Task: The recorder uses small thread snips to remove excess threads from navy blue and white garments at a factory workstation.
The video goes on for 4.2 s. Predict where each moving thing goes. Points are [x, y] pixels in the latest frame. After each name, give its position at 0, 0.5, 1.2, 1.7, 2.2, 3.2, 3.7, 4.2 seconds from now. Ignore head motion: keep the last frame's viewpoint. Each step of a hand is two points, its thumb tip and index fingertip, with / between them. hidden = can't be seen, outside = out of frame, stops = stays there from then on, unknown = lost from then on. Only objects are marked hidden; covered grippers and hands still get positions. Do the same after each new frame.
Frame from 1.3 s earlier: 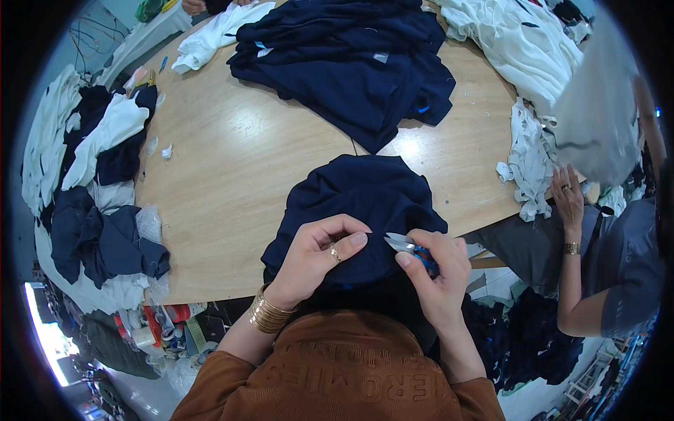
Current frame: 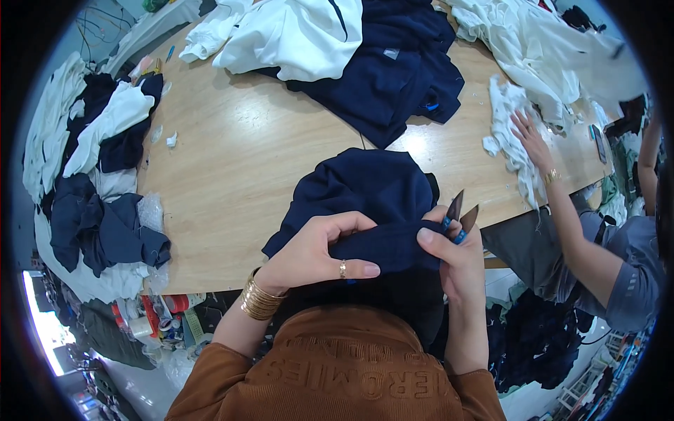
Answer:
navy blue garment: [360, 210] [357, 214] [353, 212] [353, 210] [351, 210] [378, 209] [388, 207] [392, 200]
blue-handled thread snips: [456, 222] [448, 216] [438, 219] [429, 223] [406, 258] [411, 260] [344, 234] [360, 232]
left hand: [381, 269]/[382, 240] [359, 270]/[369, 247] [364, 249]/[373, 244] [359, 243]/[367, 236] [369, 249]/[357, 254] [371, 250]/[366, 249] [306, 210]/[317, 196] [320, 188]/[334, 186]
right hand: [413, 234]/[421, 228] [416, 228]/[419, 226] [405, 224]/[408, 220] [405, 229]/[420, 213] [389, 271]/[414, 253] [393, 279]/[413, 251] [347, 234]/[356, 231] [365, 232]/[372, 230]

